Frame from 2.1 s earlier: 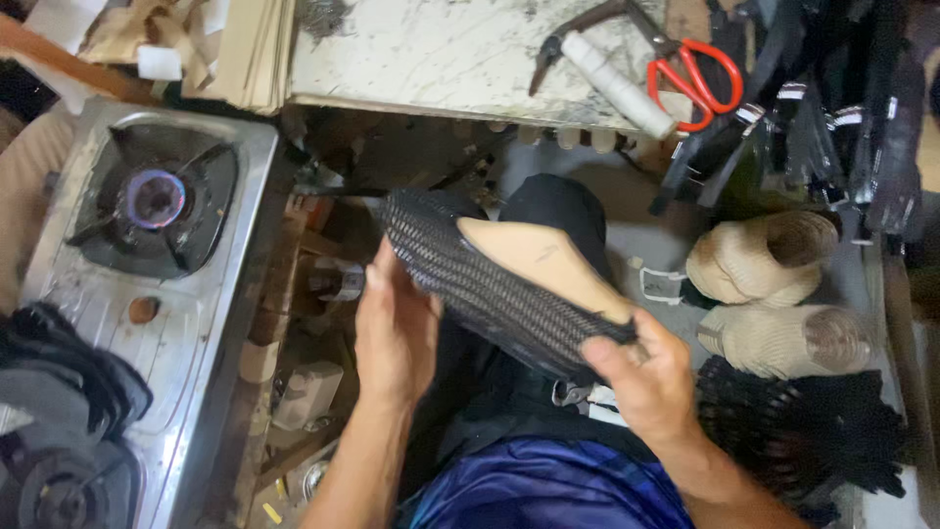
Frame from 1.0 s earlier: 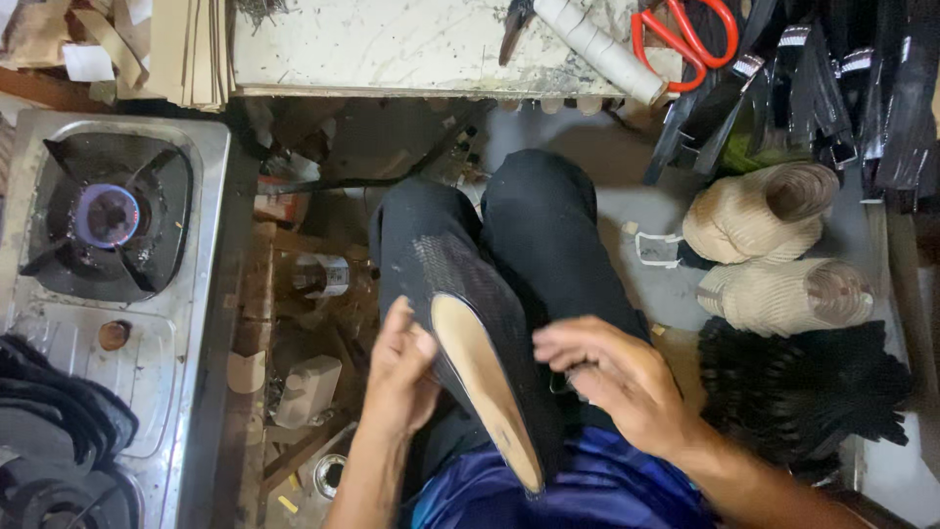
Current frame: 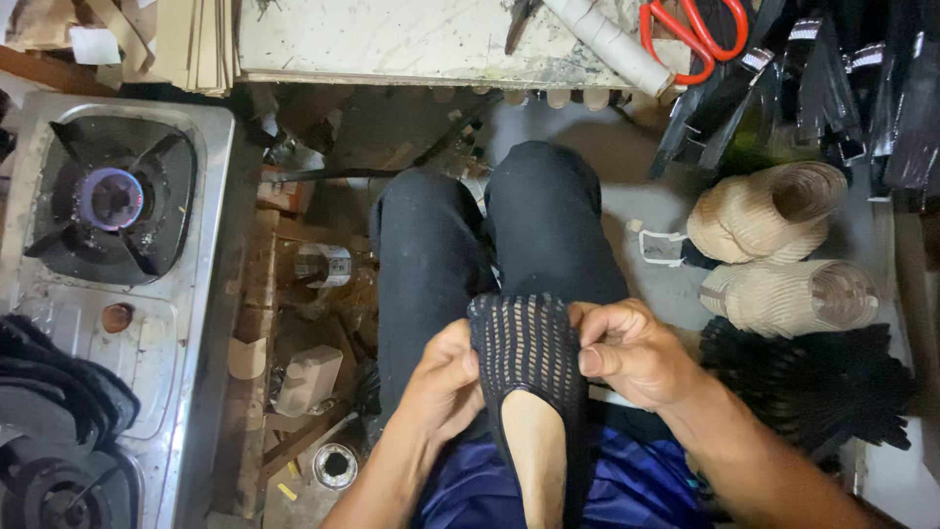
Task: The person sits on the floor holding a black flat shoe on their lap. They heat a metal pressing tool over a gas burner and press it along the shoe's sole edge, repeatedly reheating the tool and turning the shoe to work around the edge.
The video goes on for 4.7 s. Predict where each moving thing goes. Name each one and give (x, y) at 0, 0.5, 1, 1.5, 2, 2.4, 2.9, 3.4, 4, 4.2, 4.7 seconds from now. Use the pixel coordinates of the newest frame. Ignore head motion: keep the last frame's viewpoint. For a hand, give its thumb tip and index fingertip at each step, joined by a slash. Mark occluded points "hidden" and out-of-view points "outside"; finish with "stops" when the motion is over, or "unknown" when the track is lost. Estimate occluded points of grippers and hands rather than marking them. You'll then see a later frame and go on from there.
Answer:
black knit flat shoe on a last: (532, 404) (532, 402) (423, 228) (479, 268) (480, 281) (477, 281) (478, 280) (472, 266) (490, 275) stops
metal pincers with white-wrapped handles: (608, 397) (608, 397) (588, 393) (594, 310) (575, 277) (564, 268) (553, 260) (540, 253) (571, 281) (620, 258) (575, 285)
left hand: (470, 357)/(483, 344) (457, 365)/(575, 347) (331, 194)/(421, 171) (534, 298)/(520, 247) (540, 300)/(524, 277) (531, 301)/(524, 287) (532, 302)/(525, 286) (534, 280)/(521, 264) (534, 299)/(536, 274) (540, 302)/(534, 272) (547, 301)/(536, 274)
right hand: (584, 360)/(582, 354) (589, 343)/(582, 348) (594, 419)/(597, 372) (614, 333)/(599, 321) (586, 283)/(589, 284) (593, 261)/(605, 271) (592, 262)/(617, 274) (572, 272)/(584, 262) (597, 300)/(618, 290) (619, 264)/(616, 254) (574, 307)/(586, 322)

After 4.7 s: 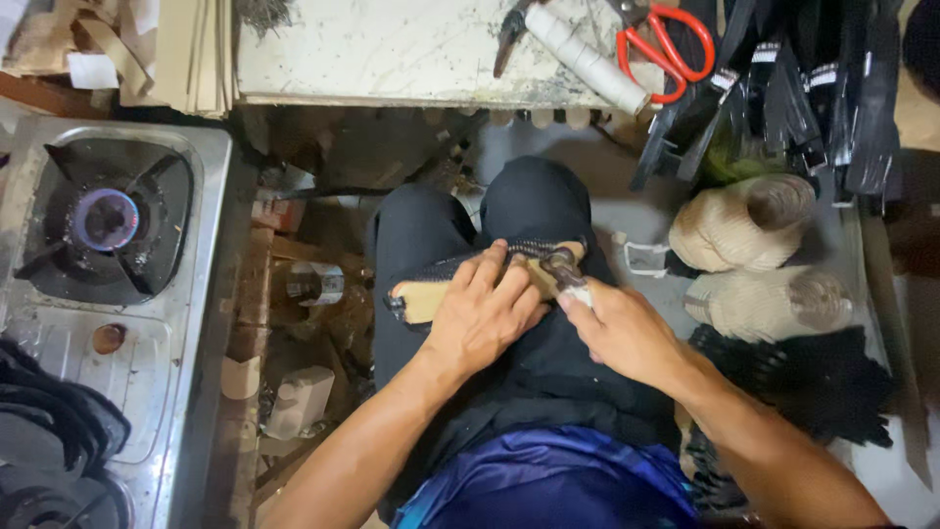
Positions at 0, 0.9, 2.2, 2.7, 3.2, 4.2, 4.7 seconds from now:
black knit flat shoe on a last: (485, 282) (484, 227) (475, 247) (481, 250) (477, 249) (473, 245) (473, 238)
metal pincers with white-wrapped handles: (570, 287) (565, 309) (508, 329) (526, 327) (498, 334) (484, 335) (482, 321)
left hand: (542, 307)/(530, 282) (415, 265)/(382, 237) (443, 327)/(429, 306) (450, 335)/(441, 314) (444, 326)/(429, 305) (439, 325)/(429, 299) (433, 310)/(421, 285)
right hand: (567, 312)/(579, 327) (558, 322)/(543, 317) (511, 342)/(503, 319) (523, 355)/(513, 317) (501, 349)/(485, 317) (485, 349)/(479, 308) (484, 331)/(485, 313)

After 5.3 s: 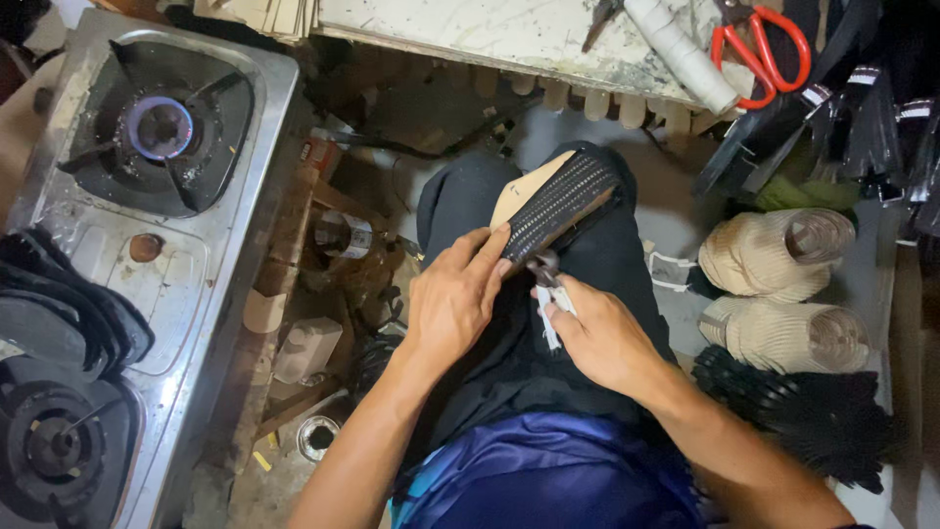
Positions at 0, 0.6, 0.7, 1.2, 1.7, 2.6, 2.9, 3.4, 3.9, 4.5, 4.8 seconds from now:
black knit flat shoe on a last: (546, 210) (548, 205) (553, 206) (551, 211) (544, 213) (568, 318) (545, 254) (336, 154) (101, 100) (397, 300) (544, 296)
metal pincers with white-wrapped handles: (552, 294) (555, 285) (556, 286) (590, 290) (542, 268) (641, 264) (668, 246) (461, 110) (125, 49) (519, 268) (622, 273)
left hand: (502, 268)/(504, 228) (500, 260)/(500, 228) (504, 261)/(505, 228) (510, 256)/(504, 226) (494, 262)/(492, 217) (485, 337)/(495, 296) (470, 278)/(436, 228) (478, 302)/(468, 273) (462, 301)/(456, 279) (367, 292)/(386, 223) (573, 280)/(543, 199)
right hand: (551, 306)/(541, 290) (552, 298)/(547, 275) (565, 304)/(565, 288) (573, 295)/(574, 272) (536, 286)/(553, 282) (646, 306)/(605, 290) (618, 282)/(636, 233) (421, 165)/(431, 96) (147, 96)/(97, 29) (503, 283)/(500, 265) (620, 297)/(605, 283)

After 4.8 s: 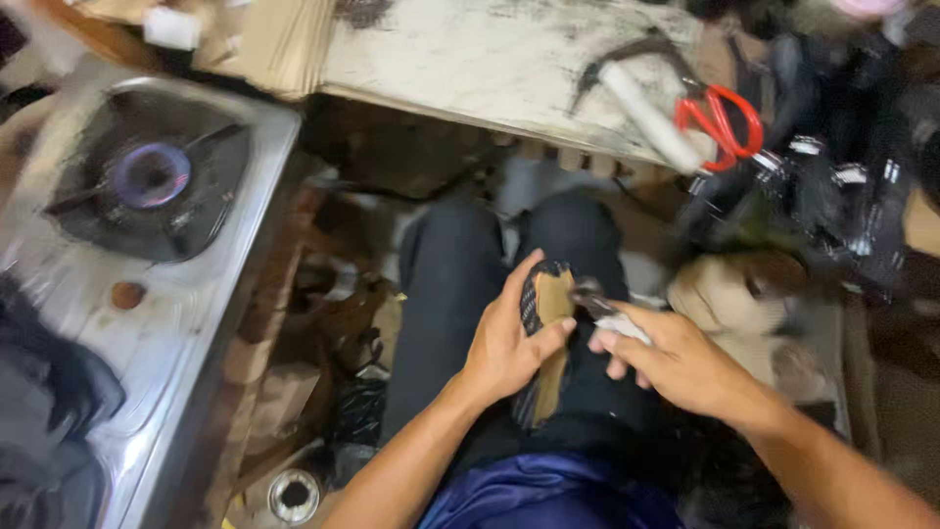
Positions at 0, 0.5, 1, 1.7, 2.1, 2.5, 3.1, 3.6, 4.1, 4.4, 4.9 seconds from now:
black knit flat shoe on a last: (542, 342) (571, 340) (567, 343) (554, 341) (570, 347) (600, 349) (563, 353) (565, 370) (552, 364) (546, 363) (542, 358)
metal pincers with white-wrapped handles: (611, 317) (628, 316) (612, 312) (612, 320) (640, 333) (667, 354) (622, 340) (632, 349) (588, 340) (698, 379) (585, 339)
left hand: (569, 326)/(539, 249) (594, 326)/(572, 246) (593, 324)/(575, 243) (571, 312)/(564, 255) (589, 327)/(590, 267) (608, 349)/(615, 291) (576, 336)/(587, 277) (578, 349)/(599, 309) (553, 339)/(562, 293) (546, 339)/(548, 294) (542, 328)/(537, 274)
right hand: (610, 341)/(595, 327) (658, 346)/(619, 294) (659, 335)/(621, 294) (623, 344)/(610, 297) (638, 342)/(613, 336) (675, 380)/(650, 387) (606, 355)/(616, 387) (634, 372)/(646, 378) (587, 356)/(598, 355) (654, 374)/(631, 348) (581, 342)/(586, 350)

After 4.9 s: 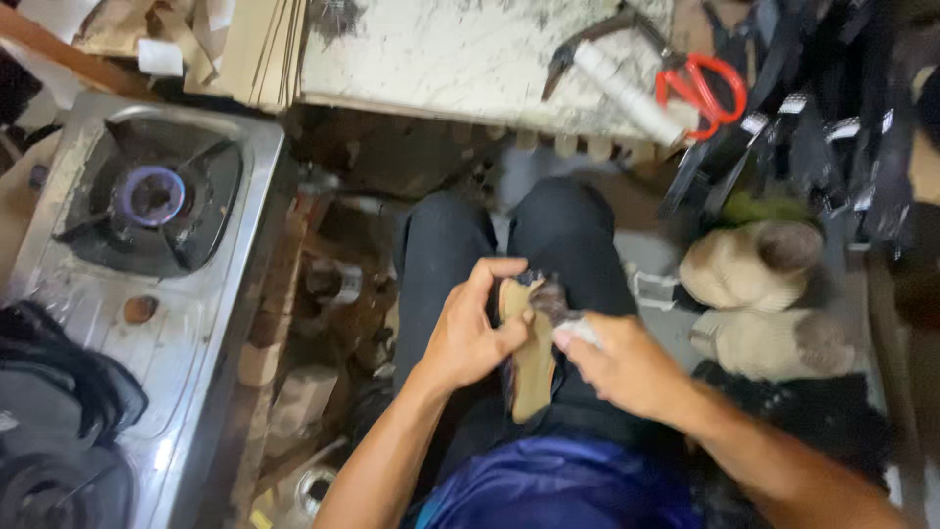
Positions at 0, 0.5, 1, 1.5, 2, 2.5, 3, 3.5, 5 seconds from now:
black knit flat shoe on a last: (529, 345) (546, 332) (555, 330) (544, 336) (556, 333) (554, 336) (577, 331) (557, 337) (557, 344)
metal pincers with white-wrapped handles: (570, 323) (602, 307) (598, 293) (611, 304) (632, 311) (620, 299) (642, 311) (621, 312) (607, 331)
left hand: (526, 316)/(518, 263) (571, 303)/(548, 253) (589, 306)/(562, 250) (574, 302)/(570, 249) (585, 300)/(578, 253) (585, 303)/(582, 256) (604, 299)/(598, 259) (586, 286)/(588, 258) (569, 286)/(573, 267)
right hand: (565, 326)/(573, 334) (613, 334)/(592, 306) (642, 322)/(614, 280) (626, 325)/(608, 282) (629, 332)/(628, 335) (641, 329)/(617, 278) (654, 336)/(628, 297) (625, 332)/(623, 289) (619, 358)/(620, 341)

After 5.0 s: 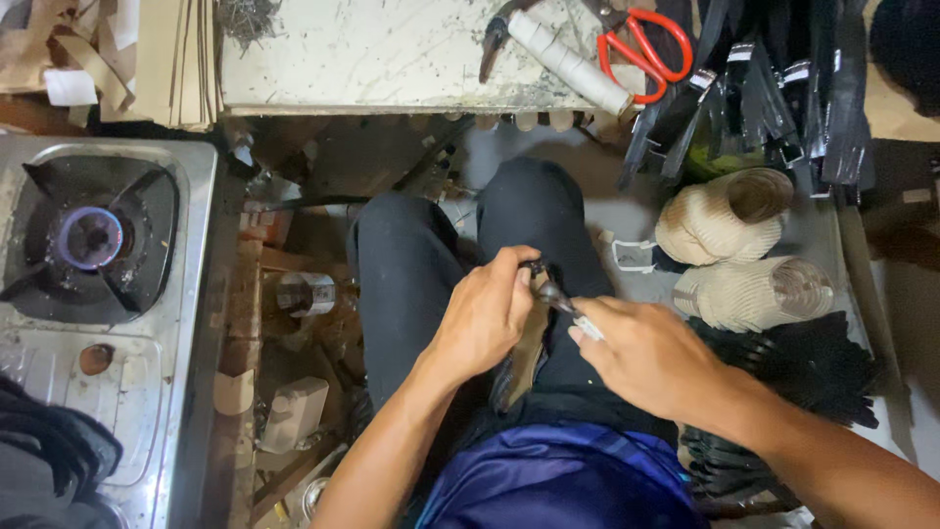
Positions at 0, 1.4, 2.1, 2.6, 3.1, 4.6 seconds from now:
black knit flat shoe on a last: (521, 335) (509, 334) (514, 334) (505, 337) (547, 345) (444, 294)
metal pincers with white-wrapped handles: (573, 313) (553, 309) (546, 300) (575, 329) (628, 350) (477, 320)
left hand: (526, 275)/(530, 253) (484, 255)/(524, 259) (490, 249)/(533, 252) (482, 283)/(515, 262) (560, 344)/(561, 298) (413, 306)/(424, 249)
right hand: (587, 340)/(588, 321) (534, 323)/(552, 313) (549, 311)/(575, 300) (579, 351)/(587, 361) (650, 377)/(625, 371) (507, 336)/(463, 282)

